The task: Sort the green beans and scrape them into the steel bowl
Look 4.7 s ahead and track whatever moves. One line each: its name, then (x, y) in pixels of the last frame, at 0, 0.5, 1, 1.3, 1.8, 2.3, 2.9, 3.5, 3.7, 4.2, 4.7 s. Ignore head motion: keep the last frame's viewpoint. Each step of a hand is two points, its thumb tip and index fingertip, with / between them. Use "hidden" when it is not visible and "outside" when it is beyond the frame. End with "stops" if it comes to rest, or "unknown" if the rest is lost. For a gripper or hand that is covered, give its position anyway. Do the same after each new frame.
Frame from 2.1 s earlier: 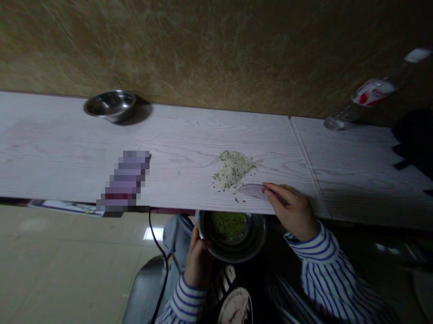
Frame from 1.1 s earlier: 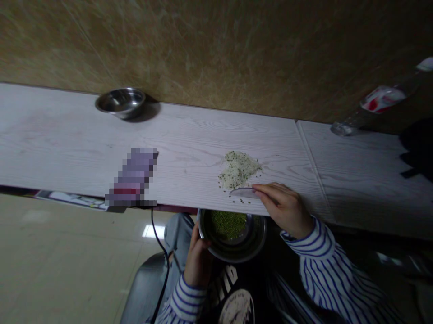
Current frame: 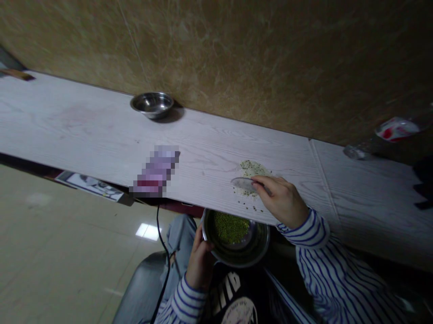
steel bowl of green beans: (235, 235) (235, 234) (236, 235) (238, 237) (237, 237) (242, 239) (247, 240) (245, 240) (243, 239) (233, 240) (239, 251)
clear plastic protractor scraper: (245, 184) (246, 190) (247, 195) (250, 198) (252, 204) (264, 206) (269, 211) (257, 212) (255, 205) (246, 215) (276, 222)
left hand: (213, 241)/(210, 218) (213, 241)/(209, 219) (213, 241)/(210, 218) (217, 241)/(213, 219) (215, 241)/(211, 218) (220, 241)/(216, 217) (225, 242)/(222, 219) (224, 244)/(221, 220) (222, 244)/(218, 219) (212, 246)/(208, 222) (214, 256)/(210, 233)
right hand: (255, 183)/(248, 180) (258, 187)/(249, 187) (261, 192)/(250, 192) (263, 195)/(253, 195) (268, 202)/(259, 202) (278, 211)/(272, 207) (280, 223)/(276, 214) (268, 223)/(263, 213) (267, 213)/(258, 205) (259, 220)/(250, 216) (292, 228)/(281, 221)

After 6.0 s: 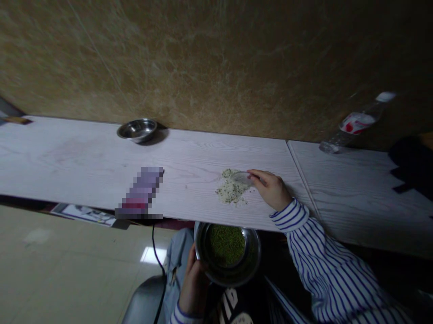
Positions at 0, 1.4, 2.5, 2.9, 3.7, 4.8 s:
clear plastic protractor scraper: (243, 178) (255, 194) (262, 184) (268, 190) (261, 203) (266, 211)
right hand: (253, 177)/(245, 173) (262, 192)/(254, 188) (265, 183)/(263, 178) (273, 188)/(270, 183) (267, 202)/(263, 195) (275, 210)/(270, 204)

